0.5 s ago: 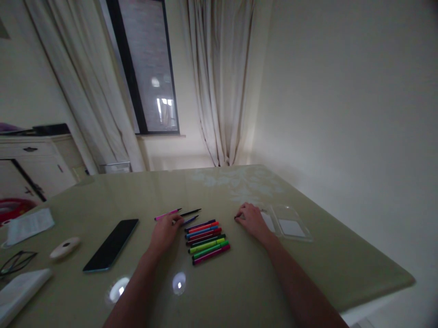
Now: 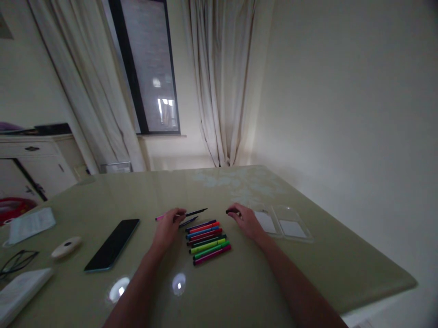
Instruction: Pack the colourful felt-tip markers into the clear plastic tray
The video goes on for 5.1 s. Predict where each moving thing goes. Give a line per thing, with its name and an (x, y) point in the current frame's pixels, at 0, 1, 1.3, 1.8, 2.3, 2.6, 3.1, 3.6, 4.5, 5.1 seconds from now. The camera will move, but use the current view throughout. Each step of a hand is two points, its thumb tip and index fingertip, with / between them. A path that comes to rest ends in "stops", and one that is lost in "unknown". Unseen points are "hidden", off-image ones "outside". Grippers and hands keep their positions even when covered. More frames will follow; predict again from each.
black marker: (194, 212) (210, 222) (208, 224) (193, 232) (193, 232) (193, 232) (193, 232) (193, 232) (193, 232) hidden
dark blue marker: (188, 222) (188, 222) (188, 222) (188, 221) (202, 217) (204, 219) (208, 219) (210, 221) (171, 218) (171, 218)
pink marker: (162, 217) (162, 217) (162, 217) (162, 217) (162, 217) (162, 217) (162, 217) (162, 217) (187, 210) (209, 220)
dark blue marker cap: hidden hidden hidden (240, 213) (225, 211) (224, 213) (222, 215) hidden hidden hidden
pink marker cap: hidden hidden hidden hidden hidden hidden hidden hidden (231, 211) (223, 216)
left hand: (185, 216)/(187, 214) (205, 223)/(206, 222) (206, 223)/(207, 224) (183, 222)/(186, 221) (194, 218)/(196, 218) (196, 220)/(199, 220) (198, 220)/(201, 221) (203, 223)/(205, 223) (183, 213)/(185, 213) (205, 221)/(207, 220)
right hand: (228, 213)/(227, 213) (225, 216)/(222, 217) (222, 215)/(220, 216) (244, 212)/(239, 213) (226, 212)/(222, 212) (224, 212)/(220, 213) (223, 214)/(219, 214) (221, 215)/(218, 216) (230, 212)/(228, 213) (221, 215)/(219, 216)

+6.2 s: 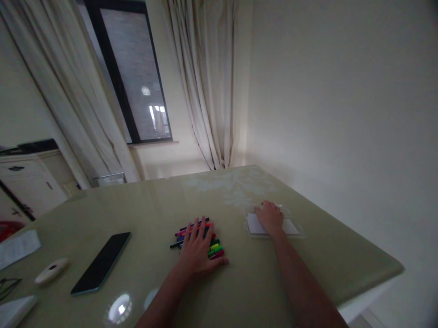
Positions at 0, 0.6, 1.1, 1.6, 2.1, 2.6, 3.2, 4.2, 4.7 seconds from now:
magenta marker: (211, 257) (182, 237) (183, 239) (202, 237) (206, 235) (216, 227) (212, 236) stops
bright green marker: (214, 251) (186, 233) (177, 236) (158, 243) (158, 243) (158, 243) (158, 243) (199, 234) (214, 232)
yellow-green marker: (212, 248) (184, 231) (176, 234) (159, 241) stops
black marker: (182, 243) (156, 235) stops
pink marker: (188, 231) (164, 223) stops
orange marker: (196, 227) (173, 218) (169, 220) stops
dark purple marker: (194, 224) (170, 217) stops
clear plastic tray: (274, 223) (242, 226) (236, 232) stops
left hand: (224, 258)/(212, 224) (195, 232)/(186, 216) (192, 236)/(190, 235) (200, 219)/(201, 216) (205, 219)/(203, 218) (215, 247)/(213, 225) (220, 257)/(217, 226) (203, 220)/(201, 220) (219, 249)/(217, 224)
right hand: (258, 207)/(262, 205) (237, 216)/(233, 210) (230, 221)/(225, 213) (212, 220)/(210, 221) (205, 234)/(207, 227) (215, 222)/(218, 220) (213, 230)/(213, 230) (204, 229)/(205, 229) (216, 228)/(217, 228)

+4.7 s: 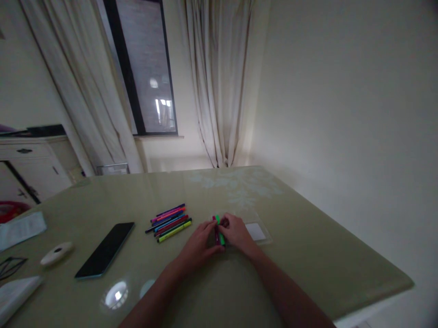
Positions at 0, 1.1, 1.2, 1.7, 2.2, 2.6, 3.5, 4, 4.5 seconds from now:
yellow-green marker: (174, 231) (196, 240) (199, 241) (218, 223) (223, 230) (226, 234) stops
dark green marker: (174, 228) (174, 228) (174, 228) (174, 228) (174, 228) (178, 227) (229, 218) (224, 224) (228, 227)
left hand: (221, 247)/(220, 221) (199, 219)/(200, 216) (203, 216)/(205, 215) (212, 223)/(211, 214) (224, 250)/(227, 237) (187, 223)/(189, 221) (216, 223)/(216, 218) (223, 233)/(224, 223) (225, 249)/(226, 225)
right hand: (219, 225)/(220, 226) (215, 219)/(215, 222) (211, 222)/(211, 224) (217, 219)/(218, 216) (224, 226)/(224, 227) (225, 217)/(224, 221) (226, 215)/(226, 214) (218, 219)/(221, 222) (226, 221)/(227, 222)

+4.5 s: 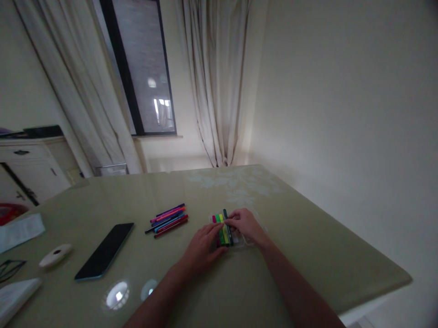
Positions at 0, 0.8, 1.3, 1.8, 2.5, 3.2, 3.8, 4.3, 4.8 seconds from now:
brown marker: (171, 229) (174, 226) (210, 228) (213, 226) (230, 227) stops
red marker: (172, 224) (172, 224) (172, 224) (172, 224) (172, 224) (172, 224) (177, 226) (210, 227) (237, 223)
left hand: (225, 249)/(225, 224) (181, 224)/(181, 224) (206, 216)/(205, 214) (209, 217)/(210, 212) (225, 248)/(230, 232) (225, 248)/(230, 234) (182, 223)/(181, 224) (207, 215)/(207, 217) (229, 252)/(232, 231)
right hand: (226, 220)/(226, 222) (226, 218)/(226, 223) (210, 224)/(212, 228) (209, 227)/(214, 222) (226, 227)/(230, 223) (232, 225)/(230, 226) (231, 217)/(230, 219) (207, 230)/(210, 230) (231, 219)/(236, 224)

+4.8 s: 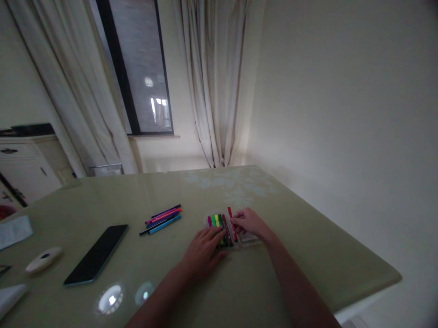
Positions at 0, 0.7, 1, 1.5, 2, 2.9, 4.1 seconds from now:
red marker: (233, 224) (222, 230) (208, 236) stops
light blue marker: (165, 225) (165, 225) (168, 223) (181, 221) (205, 228) (212, 234) (208, 228)
clear plastic tray: (235, 231) (225, 231) (210, 234) stops
left hand: (225, 254)/(228, 232) (216, 235)/(220, 234) (170, 222)/(171, 219) (180, 209)/(181, 206) (206, 219)/(206, 216) (210, 234)/(216, 227) (166, 224)/(166, 220)
right hand: (228, 220)/(233, 225) (222, 226)/(225, 228) (215, 232)/(216, 231) (208, 225)/(208, 227) (204, 232)/(208, 226) (214, 228)/(213, 227) (214, 222)/(214, 225)

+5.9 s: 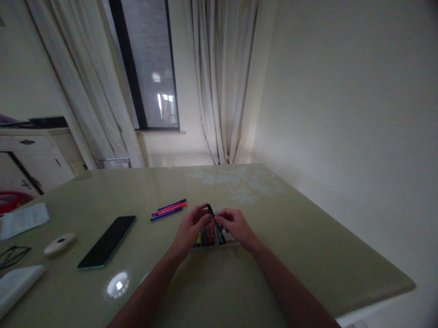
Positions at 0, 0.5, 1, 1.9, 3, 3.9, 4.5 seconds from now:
dark blue marker: (166, 215) (166, 215) (166, 215) (166, 215) (165, 222) (227, 214) (226, 227)
left hand: (211, 214)/(210, 204) (218, 237)/(221, 222) (218, 236)/(224, 225) (220, 237)/(226, 231) (177, 215)/(177, 214) (218, 231)/(223, 218) (225, 244)/(231, 231)
right hand: (215, 217)/(214, 220) (221, 221)/(222, 222) (224, 222)/(222, 220) (224, 222)/(222, 222) (223, 220)/(221, 221) (224, 212)/(226, 211) (225, 223)/(226, 225)

